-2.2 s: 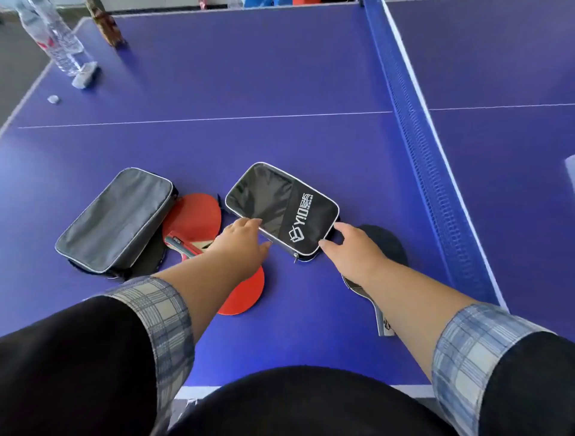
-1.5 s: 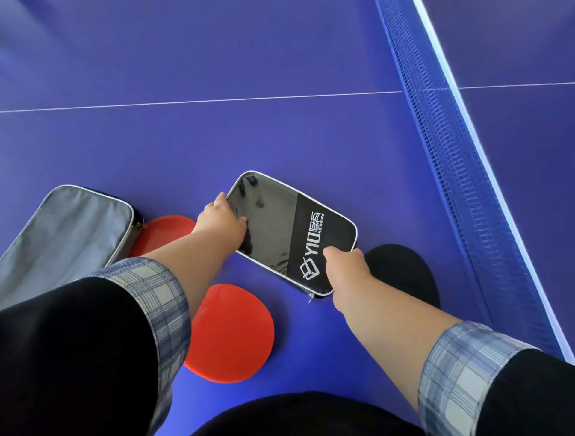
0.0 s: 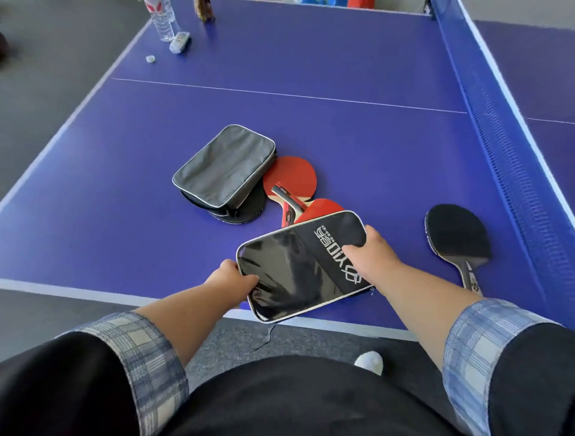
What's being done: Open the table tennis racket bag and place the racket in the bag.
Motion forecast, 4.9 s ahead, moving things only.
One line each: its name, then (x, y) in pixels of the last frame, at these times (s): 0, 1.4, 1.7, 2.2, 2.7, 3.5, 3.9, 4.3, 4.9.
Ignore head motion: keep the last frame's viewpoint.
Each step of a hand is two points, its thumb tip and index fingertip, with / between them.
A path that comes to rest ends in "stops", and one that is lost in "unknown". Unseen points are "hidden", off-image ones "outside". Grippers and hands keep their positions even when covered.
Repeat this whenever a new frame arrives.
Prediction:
black racket bag with clear window: (304, 266) (259, 249) (269, 248) (271, 241) (299, 237) (294, 228) stops
black table tennis racket: (458, 241) (458, 241) (458, 241) (458, 241) (458, 241) (458, 241) (447, 241) (431, 226) (288, 223)
left hand: (254, 277)/(242, 273) (221, 272)/(226, 263) (226, 278)/(237, 270) (246, 255)/(248, 246) (335, 282)/(334, 246) (396, 247)/(389, 238) unknown
right hand: (346, 245)/(356, 234) (269, 259)/(290, 232) (279, 257)/(296, 226) (261, 247)/(289, 233) (354, 238)/(368, 208) (478, 236)/(479, 228) (487, 243)/(497, 235) (464, 228)/(461, 221) (316, 225)/(309, 218)

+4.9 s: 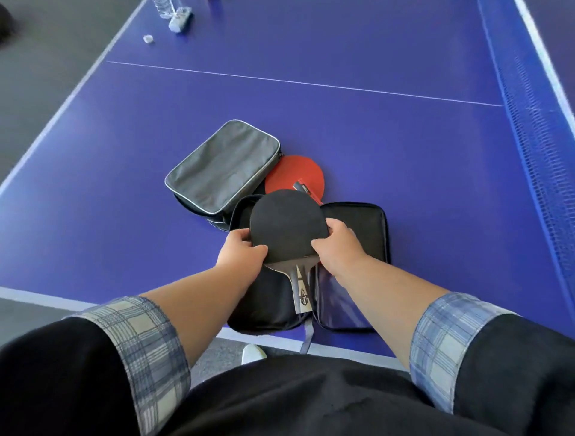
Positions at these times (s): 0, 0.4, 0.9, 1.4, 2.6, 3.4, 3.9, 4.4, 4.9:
black racket bag with clear window: (319, 283) (319, 283) (319, 283) (314, 275) (307, 289) stops
black table tennis racket: (289, 236) (266, 248) (267, 250) (269, 264) stops
red racket with long handle: (307, 192) (307, 192) (307, 192) (342, 247) (435, 212) (439, 230) stops
red racket with short handle: (295, 178) (295, 178) (295, 178) (295, 178) (295, 178) (295, 178) (296, 183) (294, 181) (335, 146)
left hand: (263, 246)/(257, 231) (235, 260)/(228, 244) (246, 250)/(243, 235) (313, 202)/(314, 189) (428, 191)/(420, 161) (349, 188)/(345, 172) (285, 192)/(264, 187) (288, 193)/(270, 187) (316, 146)/(311, 143)
right hand: (320, 243)/(313, 233) (286, 257)/(302, 236) (303, 242)/(314, 226) (393, 222)/(398, 227) (477, 219)/(479, 207) (394, 201)/(404, 185) (322, 189)/(329, 183) (311, 188)/(311, 189) (353, 152)/(353, 147)

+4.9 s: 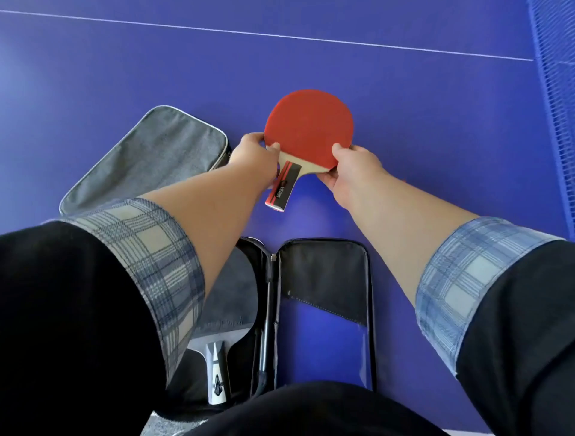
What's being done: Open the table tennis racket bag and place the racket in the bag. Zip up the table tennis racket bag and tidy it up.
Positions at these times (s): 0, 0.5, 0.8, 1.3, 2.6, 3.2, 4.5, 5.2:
black racket bag with clear window: (271, 324) (271, 324) (271, 324) (271, 324) (271, 324) (271, 324) (231, 303) (245, 300)
red racket with short handle: (305, 139) (248, 195) (211, 262) (197, 315) (197, 346) stops
left hand: (277, 144)/(272, 137) (210, 179)/(213, 184) (172, 244)/(171, 248) (165, 293)/(165, 288) (273, 326)/(280, 295) (365, 363)/(343, 325) (150, 359)/(163, 324) (184, 317)/(184, 308)
right hand: (332, 148)/(330, 142) (280, 201)/(278, 190) (248, 265)/(254, 241) (249, 307)/(254, 280) (362, 325)/(386, 299) (376, 331)/(372, 326) (208, 312)/(211, 277) (261, 332)/(296, 291)

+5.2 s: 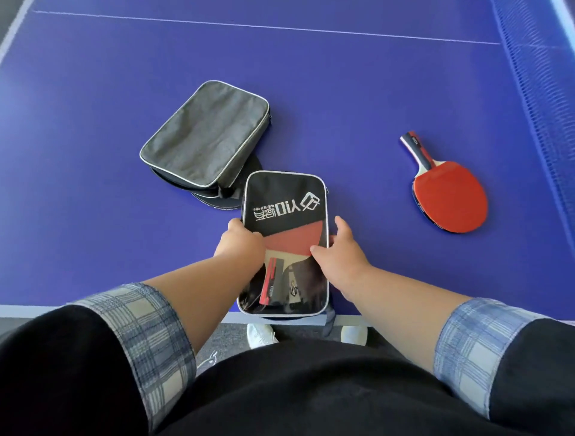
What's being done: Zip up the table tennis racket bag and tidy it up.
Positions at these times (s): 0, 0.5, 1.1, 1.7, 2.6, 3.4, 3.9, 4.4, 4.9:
black racket bag with clear window: (284, 245) (313, 230) (303, 218) (310, 236) (325, 245) (318, 242) (312, 240) (311, 234) (306, 227)
black table tennis racket: (295, 283) (293, 254) (285, 256) (278, 258) stops
red racket with short handle: (287, 241) (328, 234) (315, 242) stops
left hand: (249, 237)/(246, 233) (295, 197)/(301, 187) (364, 216)/(356, 189) (377, 241)/(373, 216) (373, 181)/(366, 188) (302, 186)/(299, 195) (235, 216)/(235, 223) (224, 271)/(227, 273) (262, 308)/(257, 320)
right hand: (313, 245)/(336, 216) (379, 246)/(384, 236) (388, 235)/(394, 243) (395, 185)/(403, 185) (342, 234)/(378, 189) (307, 235)/(319, 196) (301, 237)/(302, 201) (302, 233)/(302, 199) (301, 228)/(302, 194)

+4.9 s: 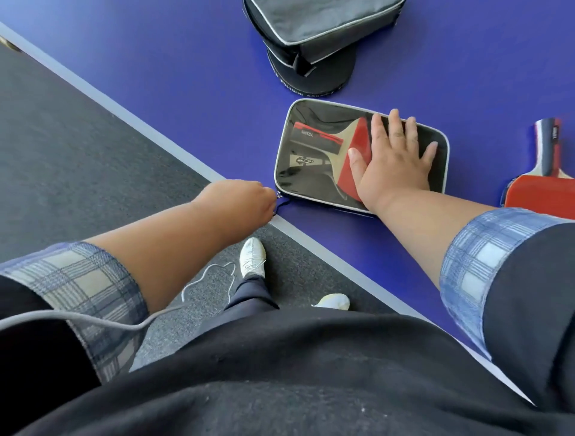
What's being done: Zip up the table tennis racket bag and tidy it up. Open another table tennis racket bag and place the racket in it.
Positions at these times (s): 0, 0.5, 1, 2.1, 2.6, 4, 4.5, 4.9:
black racket bag with clear window: (359, 160) (360, 162) (359, 170) outside outside outside stops
grey racket bag: (323, 18) (323, 18) (323, 18) (323, 18) (323, 18) (323, 18) (327, 7) (396, 34)
black table tennis racket: (312, 162) (312, 162) (306, 168) (553, 336) outside hidden hidden hidden
red racket with short handle: (352, 155) (352, 155) (358, 166) outside outside hidden hidden outside
left hand: (270, 201)/(259, 209) (299, 179)/(265, 194) (366, 132)/(362, 119) outside outside outside outside (341, 49)/(342, 5)
right hand: (356, 148)/(380, 117) (390, 139)/(410, 118) (371, 196)/(365, 208) outside outside (353, 32)/(355, 27) (329, 18)/(346, 27) (414, 35)/(442, 54)

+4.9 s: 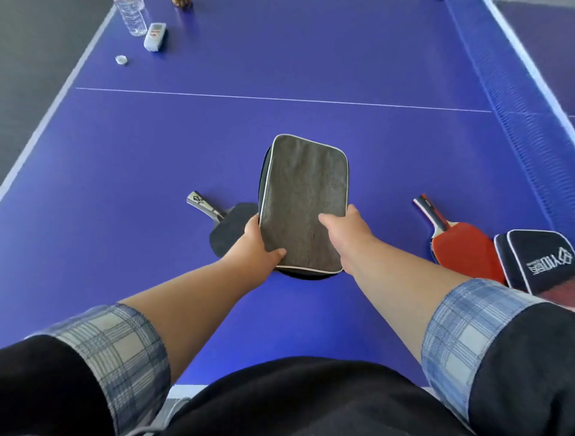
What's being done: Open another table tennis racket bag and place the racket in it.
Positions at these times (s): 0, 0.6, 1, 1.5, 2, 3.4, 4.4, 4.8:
grey racket bag: (304, 205) (343, 277) (332, 282) (333, 282) (377, 289) (373, 293) stops
red racket with long handle: (462, 247) (462, 247) (462, 247) (462, 247) (462, 247) (470, 248) (418, 209) (401, 245)
left hand: (283, 247)/(264, 216) (346, 333)/(316, 313) (331, 317)/(305, 303) (323, 317)/(321, 320) (416, 288)/(420, 281) (428, 205)/(424, 204) (357, 208)/(350, 209) (367, 289)/(354, 281)
right hand: (322, 214)/(341, 206) (383, 297)/(386, 277) (380, 300)/(377, 282) (346, 341)/(350, 287) (428, 267)/(406, 245) (484, 275)/(486, 282) (445, 213)/(454, 212) (417, 246)/(416, 231)

